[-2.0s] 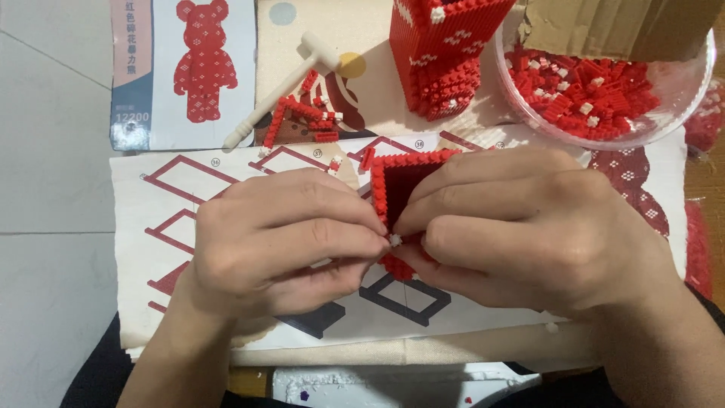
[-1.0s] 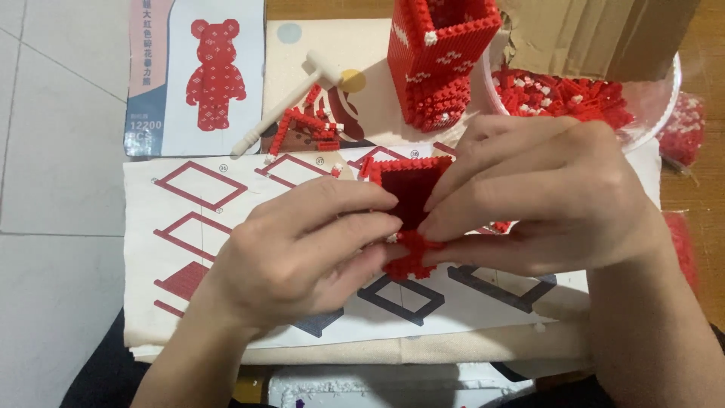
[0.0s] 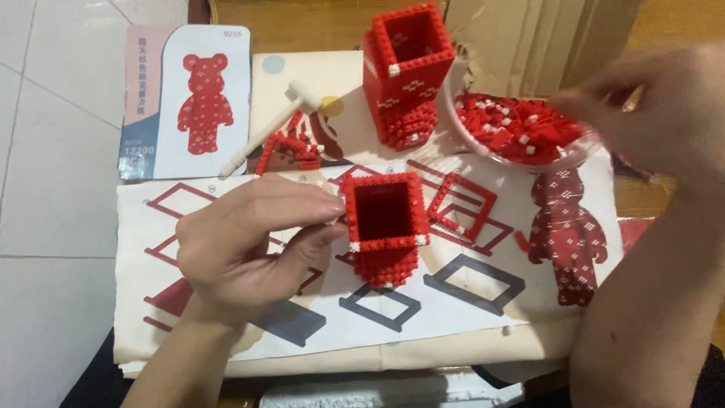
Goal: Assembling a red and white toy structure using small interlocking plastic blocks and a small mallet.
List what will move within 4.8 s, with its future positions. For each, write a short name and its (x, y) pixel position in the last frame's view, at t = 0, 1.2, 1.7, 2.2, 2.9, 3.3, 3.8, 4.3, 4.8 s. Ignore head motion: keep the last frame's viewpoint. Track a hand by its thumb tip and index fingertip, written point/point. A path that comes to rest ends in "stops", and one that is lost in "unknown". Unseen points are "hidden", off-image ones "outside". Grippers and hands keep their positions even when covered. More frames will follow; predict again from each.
small red block piece: hidden hidden hidden (496, 100) (519, 258) (488, 267) (488, 281) (480, 261) (455, 246)
left hand: (342, 224)/(330, 209) (335, 212)/(326, 200) (336, 212)/(328, 200) (338, 210)/(330, 198) (374, 261)/(374, 254) (462, 287)/(448, 264) (448, 279)/(429, 257) (450, 279)/(431, 257) (446, 256)/(435, 232)
right hand: (569, 102)/(582, 100) (529, 115)/(525, 105) (524, 116)/(508, 101) (518, 99)/(521, 78) (557, 273)/(536, 238) (521, 293)/(527, 262) (512, 299)/(525, 277) (496, 287)/(520, 250) (474, 272)/(489, 238)

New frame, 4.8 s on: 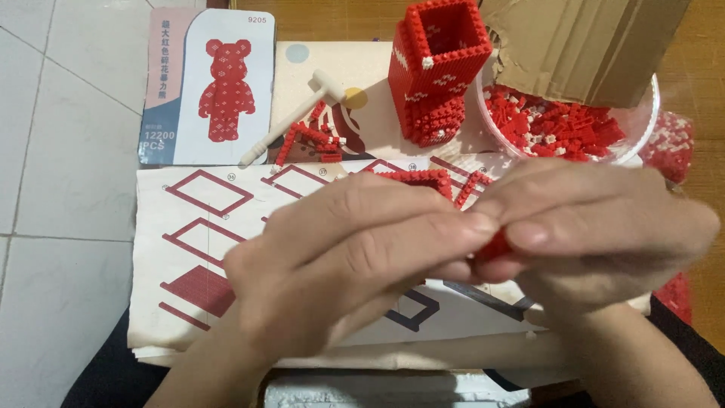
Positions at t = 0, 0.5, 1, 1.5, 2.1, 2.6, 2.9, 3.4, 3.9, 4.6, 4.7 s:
red hollow block bear leg: (421, 184) (421, 184) (421, 184) (410, 215) (439, 179) (456, 177) (448, 204) (448, 205) (436, 217) (425, 218) (437, 207)
small red block piece: (493, 246) (409, 244) (342, 206) (293, 254) stops
left hand: (484, 256)/(481, 229) (382, 264)/(403, 248) (327, 223)/(317, 217) (363, 161)/(380, 142) (434, 234)/(434, 243) (444, 242)/(442, 241) (355, 196)/(354, 190) (415, 251)/(405, 166) (403, 265)/(384, 181) (376, 270)/(370, 184) (368, 258)/(368, 181)
right hand: (503, 274)/(527, 238) (488, 119)/(480, 98) (458, 159)/(452, 146) (449, 243)/(423, 153) (451, 249)/(458, 162) (435, 240)/(490, 155) (467, 263)/(453, 133) (421, 266)/(462, 206) (422, 269)/(407, 179) (418, 262)/(425, 187) (420, 253)/(452, 188)

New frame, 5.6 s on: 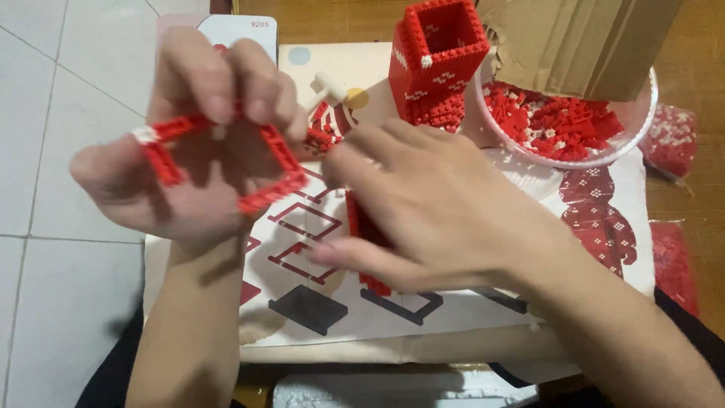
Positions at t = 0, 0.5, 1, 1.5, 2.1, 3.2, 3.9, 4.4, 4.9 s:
red square block frame with white corner: (221, 156) (98, 145) (350, 206) (478, 179) (478, 158) (477, 160) (482, 181) (484, 173) (475, 172)
left hand: (148, 140)/(212, 119) outside/(67, 94) (306, 256)/(383, 59) (375, 185)/(429, 141) (466, 247)/(423, 174) (493, 232)/(475, 216) (496, 223)/(486, 237) (492, 237)/(497, 227) (487, 227)/(464, 236)
right hand: (315, 242)/(353, 181) (299, 220)/(347, 222) (414, 208)/(437, 190) (482, 230)/(513, 200) (481, 206)/(510, 173) (491, 211)/(513, 185) (489, 234)/(510, 211) (492, 218)/(499, 205) (479, 184)/(490, 192)

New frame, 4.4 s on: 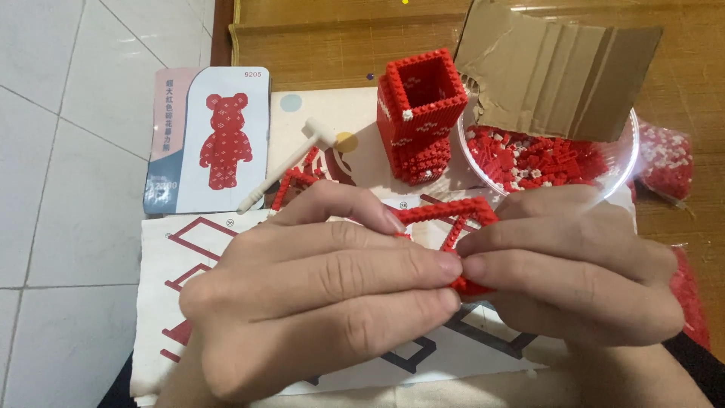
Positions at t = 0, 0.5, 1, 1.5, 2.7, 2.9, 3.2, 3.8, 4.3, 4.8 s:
red square block frame with white corner: (451, 240) (443, 238) (428, 213) (375, 263) (382, 267) (380, 261) (494, 162) (459, 225) (447, 222) (450, 230)
left hand: (452, 321)/(456, 310) (450, 305)/(427, 315) (420, 341)/(413, 277) (312, 214)/(292, 192) (340, 275)/(359, 256) (340, 260)/(349, 219) (288, 281)/(293, 266) (310, 253)/(301, 237) (410, 225)/(415, 207) (412, 240)/(410, 214)
right hand: (465, 278)/(472, 264) (452, 242)/(462, 251) (443, 257)/(460, 253) (371, 299)/(377, 302) (378, 300)/(381, 304) (378, 294)/(386, 299) (542, 161)/(513, 78) (449, 224)/(442, 179) (433, 212)/(467, 166) (465, 226)/(493, 188)

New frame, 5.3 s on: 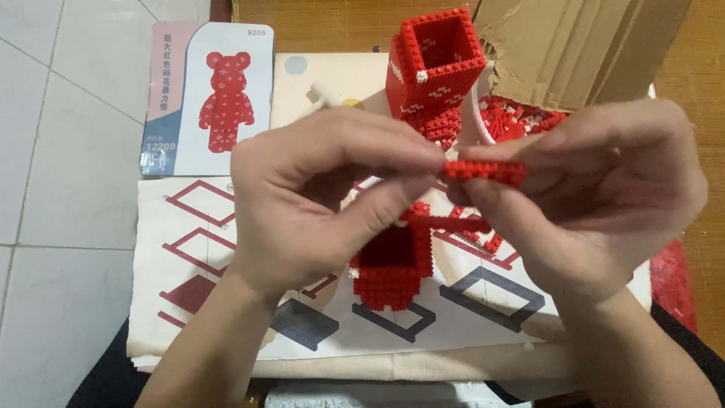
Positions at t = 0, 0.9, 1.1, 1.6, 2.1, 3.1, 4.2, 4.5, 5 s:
red square block frame with white corner: (470, 193) (495, 125) (475, 130) (463, 170) (453, 190) (511, 152) (468, 172) (468, 174) (473, 178)
short red and white block strip: hidden hidden hidden (418, 177) (439, 170) hidden hidden hidden hidden
left hand: (423, 193)/(427, 163) (330, 208)/(337, 202) (322, 200)/(333, 200) (384, 205)/(396, 191) (410, 198)/(352, 132) (303, 105)/(303, 96) (425, 182)/(432, 154) (424, 183)/(423, 154) (432, 187)/(426, 163)
right hand: (489, 180)/(570, 143) (530, 101)/(547, 76) (508, 109)/(524, 80) (476, 157)/(494, 122) (470, 177)/(491, 152) (514, 109)/(501, 101) (474, 158)/(484, 123) (474, 168)/(486, 129) (469, 175)/(479, 142)

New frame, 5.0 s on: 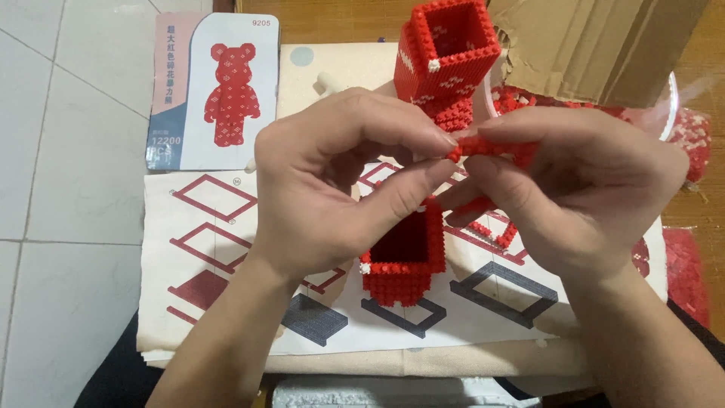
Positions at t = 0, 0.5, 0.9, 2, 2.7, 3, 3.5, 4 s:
red square block frame with white corner: (485, 170) (490, 173) (490, 170) (499, 176) (490, 156) (483, 161) (468, 140) (460, 138)
left hand: (443, 180)/(437, 155) (445, 186)/(447, 164) (448, 175)/(450, 155) (455, 199)/(454, 176) (447, 162)/(448, 142) (436, 166)/(443, 156) (432, 140)/(436, 136) (449, 124)/(454, 84)
right hand: (480, 167)/(491, 133) (489, 169)/(496, 142) (483, 164)/(494, 139) (484, 181)/(507, 152) (477, 160)/(498, 141) (469, 165)/(487, 149) (454, 149)/(460, 126) (450, 127)/(481, 56)

